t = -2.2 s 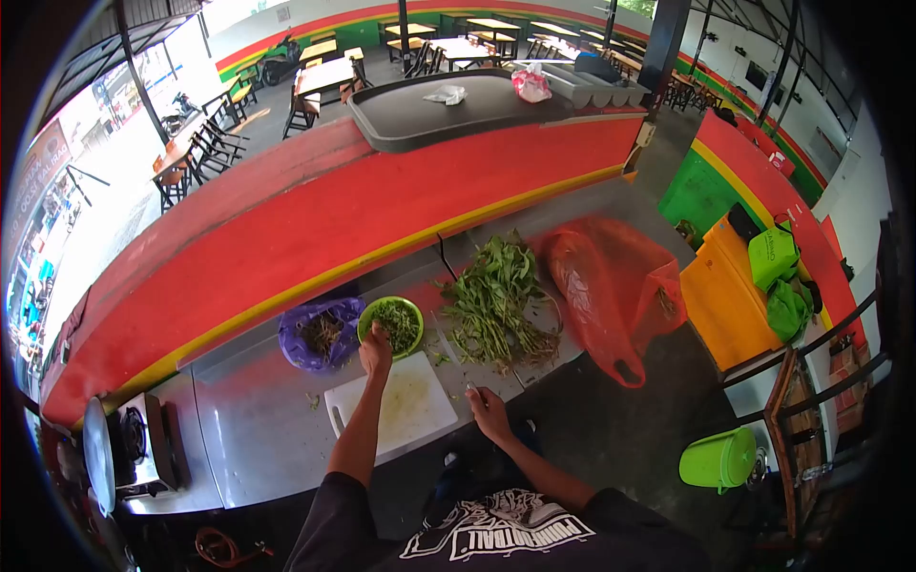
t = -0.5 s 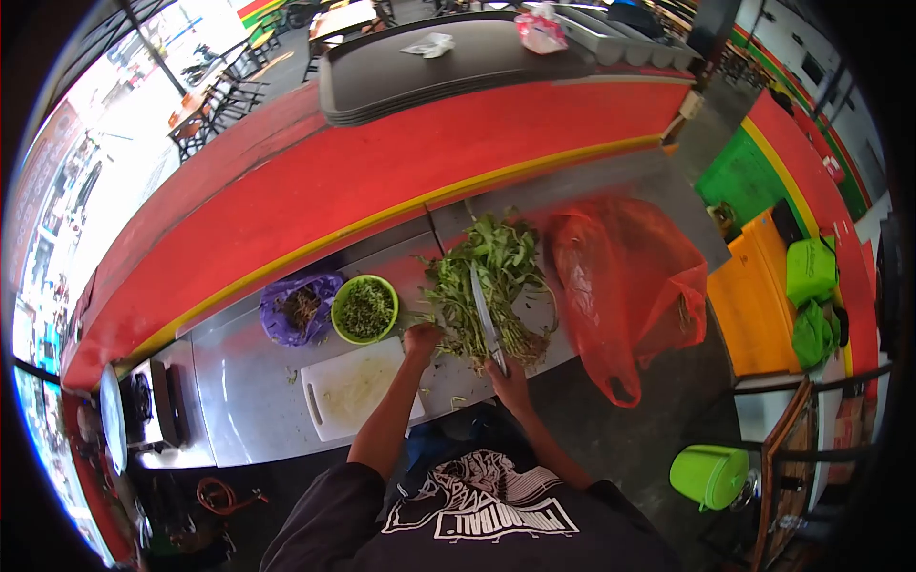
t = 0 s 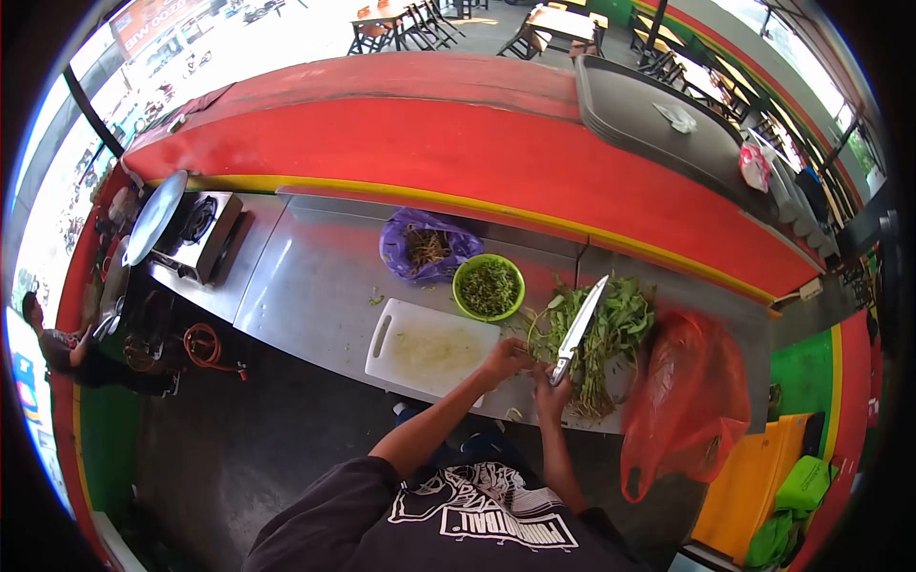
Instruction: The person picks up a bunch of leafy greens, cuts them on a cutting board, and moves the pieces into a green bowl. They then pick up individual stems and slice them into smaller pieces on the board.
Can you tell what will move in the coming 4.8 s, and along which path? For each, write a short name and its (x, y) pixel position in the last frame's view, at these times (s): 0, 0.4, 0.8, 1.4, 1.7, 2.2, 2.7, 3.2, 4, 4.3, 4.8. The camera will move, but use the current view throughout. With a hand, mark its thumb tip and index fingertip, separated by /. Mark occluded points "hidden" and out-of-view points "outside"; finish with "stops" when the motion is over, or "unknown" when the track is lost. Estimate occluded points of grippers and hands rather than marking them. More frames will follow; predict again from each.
kitchen knife: (578, 330) (551, 325) (472, 346) (441, 343) (441, 338) (468, 356) (484, 391) (474, 391) (459, 364) (476, 358) (481, 346)
leafy green stem: (524, 347) (477, 343) (417, 357) (412, 353) (408, 347) (405, 359) (422, 363) (423, 356) (425, 352) stops
left hand: (530, 356)/(528, 347) (495, 343)/(491, 339) (430, 353)/(425, 353) (438, 368)/(444, 357) (430, 369)/(439, 363) (433, 367)/(442, 356) (441, 366)/(446, 356) (444, 360)/(445, 354) (436, 364)/(447, 353) (446, 353)/(446, 346) (463, 344)/(463, 341)
right hand: (536, 363)/(546, 367) (513, 365)/(524, 366) (467, 374)/(473, 371) (453, 370)/(458, 366) (448, 366)/(456, 364) (474, 388)/(485, 388) (500, 417)/(501, 400) (490, 416)/(491, 397) (475, 393)/(473, 371) (486, 385)/(491, 368) (487, 368)/(494, 357)

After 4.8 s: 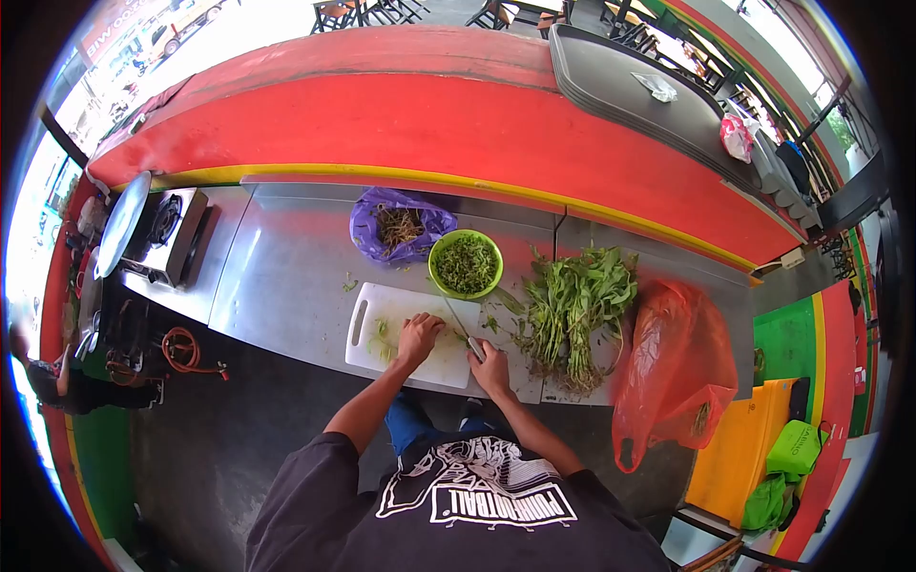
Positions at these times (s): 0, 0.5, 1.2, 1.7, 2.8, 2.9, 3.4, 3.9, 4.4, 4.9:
kitchen knife: (461, 326) (459, 318) (457, 315) (460, 321) (464, 343) (460, 345) (454, 349) (463, 357) (458, 360) (450, 355)
left hand: (443, 325)/(442, 322) (455, 336)/(457, 328) (391, 246)/(391, 242) (431, 336)/(429, 319) (422, 340)/(423, 331) (421, 342)/(423, 334) (423, 341)/(423, 332) (422, 340)/(422, 336) (419, 337)/(419, 329) (417, 345)/(422, 326)
right hand: (469, 348)/(475, 336) (465, 345)/(472, 339) (461, 344)/(468, 345) (465, 351)/(470, 352) (478, 376)/(482, 371) (475, 376)/(480, 372) (474, 378)/(476, 369) (478, 382)/(479, 373) (475, 388)/(476, 382) (469, 382)/(468, 375)

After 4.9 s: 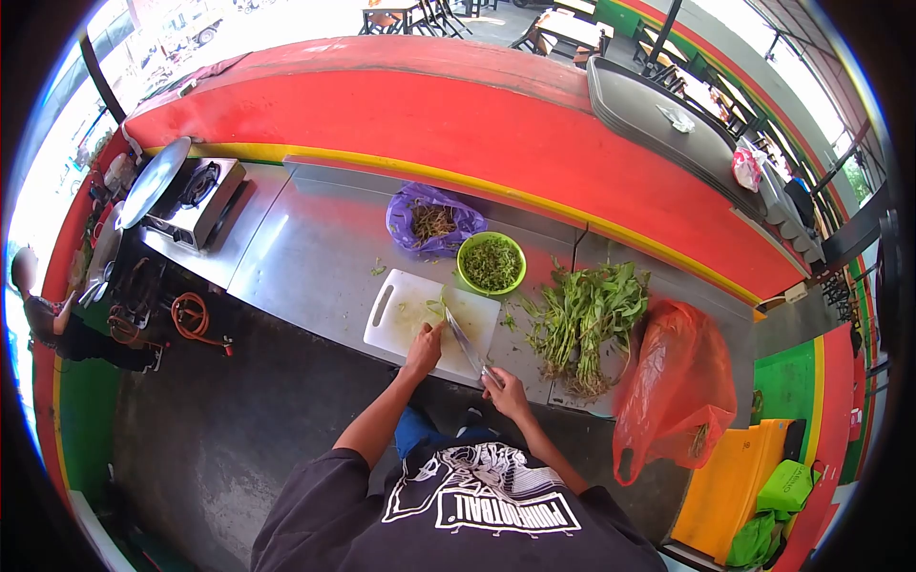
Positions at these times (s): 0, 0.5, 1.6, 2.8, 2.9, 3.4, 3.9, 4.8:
kitchen knife: (468, 345) (467, 345) (465, 343) (471, 349) (470, 345) (466, 337) (476, 343) (482, 357)
left hand: (437, 333)/(444, 316) (437, 332)/(443, 314) (432, 339)/(440, 311) (428, 346)/(438, 313) (428, 347)/(438, 313) (429, 346)/(437, 313) (431, 345)/(439, 318) (434, 345)/(430, 346)
right hand: (483, 372)/(483, 366) (480, 371)/(478, 365) (479, 366)/(482, 355) (490, 371)/(492, 356) (492, 368)/(493, 353) (493, 360)/(491, 346) (494, 367)/(497, 351) (497, 385)/(499, 371)

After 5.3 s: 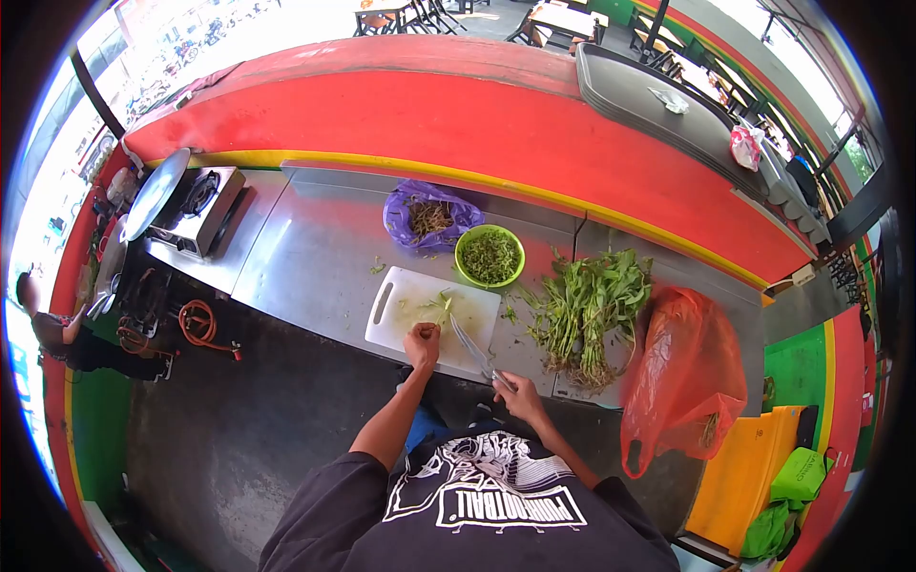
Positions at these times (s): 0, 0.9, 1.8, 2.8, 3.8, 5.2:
kitchen knife: (478, 353) (474, 355) (471, 351) (471, 341) (435, 327) (580, 354)
leafy green stem: (441, 310) (440, 308) (440, 307) (423, 306) stops
left hand: (437, 323)/(432, 322) (442, 328)/(439, 325) (441, 331)/(440, 326) (415, 316)/(415, 318) (413, 318)/(415, 317) (564, 342)/(560, 332)
right hand: (495, 378)/(493, 366) (493, 374)/(485, 374) (490, 374)/(486, 371) (472, 369)/(471, 369) (435, 351)/(442, 342) (565, 383)/(563, 395)

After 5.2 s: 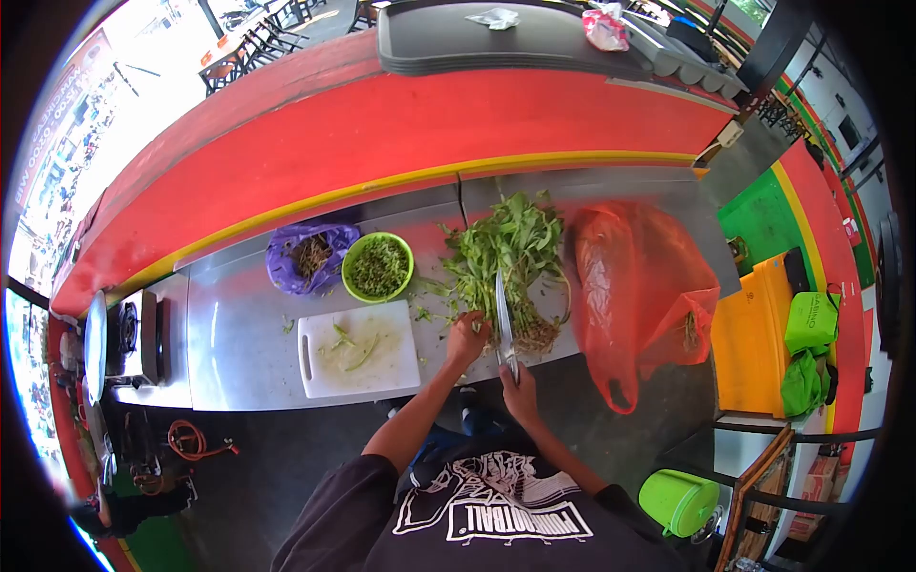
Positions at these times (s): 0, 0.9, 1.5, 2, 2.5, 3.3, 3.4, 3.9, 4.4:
kitchen knife: (505, 326) (522, 316) (497, 321) (475, 336) (448, 346) (427, 336) (421, 334) (411, 362) (412, 362)
leafy green stem: (475, 323) (458, 313) (386, 352) (354, 354) (358, 362) (354, 349) stops
left hand: (487, 318)/(480, 309) (473, 307)/(471, 301) (402, 355)/(399, 341) (362, 356)/(351, 349) (381, 359)/(376, 354) (347, 327)/(342, 326) (365, 344)/(361, 339) (372, 350)/(372, 344) (366, 351)/(376, 335)
right hand: (502, 362)/(507, 374) (519, 353)/(524, 364) (498, 361)/(504, 369) (481, 374)/(490, 381) (462, 382)/(470, 384) (439, 369)/(451, 373) (434, 369)/(447, 373) (432, 385)/(431, 363) (439, 387)/(431, 364)

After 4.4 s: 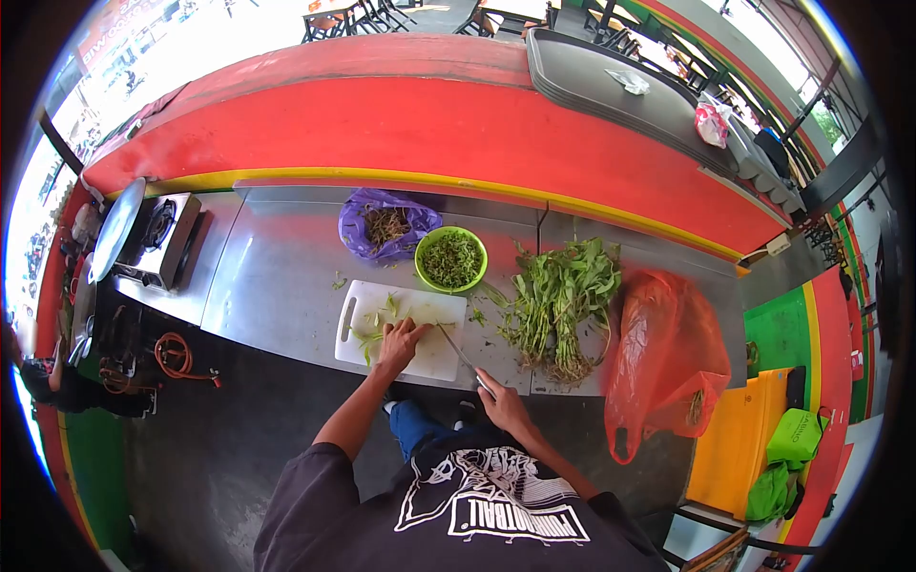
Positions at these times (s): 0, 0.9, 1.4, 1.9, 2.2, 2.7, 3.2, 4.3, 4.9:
kitchen knife: (462, 356) (454, 332) (476, 341) (466, 339) (456, 335) (462, 344) (470, 352) (468, 358) (466, 360)
left hand: (414, 333)/(429, 321) (426, 332)/(428, 321) (443, 317)/(438, 313) (385, 234)/(381, 231) (417, 309)/(415, 298) (423, 338)/(430, 334) (435, 375)/(427, 367) (423, 347)/(416, 344) (426, 341)/(421, 326)
right hand: (480, 387)/(479, 364) (470, 366)/(470, 343) (489, 377)/(493, 355) (473, 371)/(480, 350) (463, 369)/(471, 349) (471, 377)/(475, 360) (484, 386)/(486, 366) stops

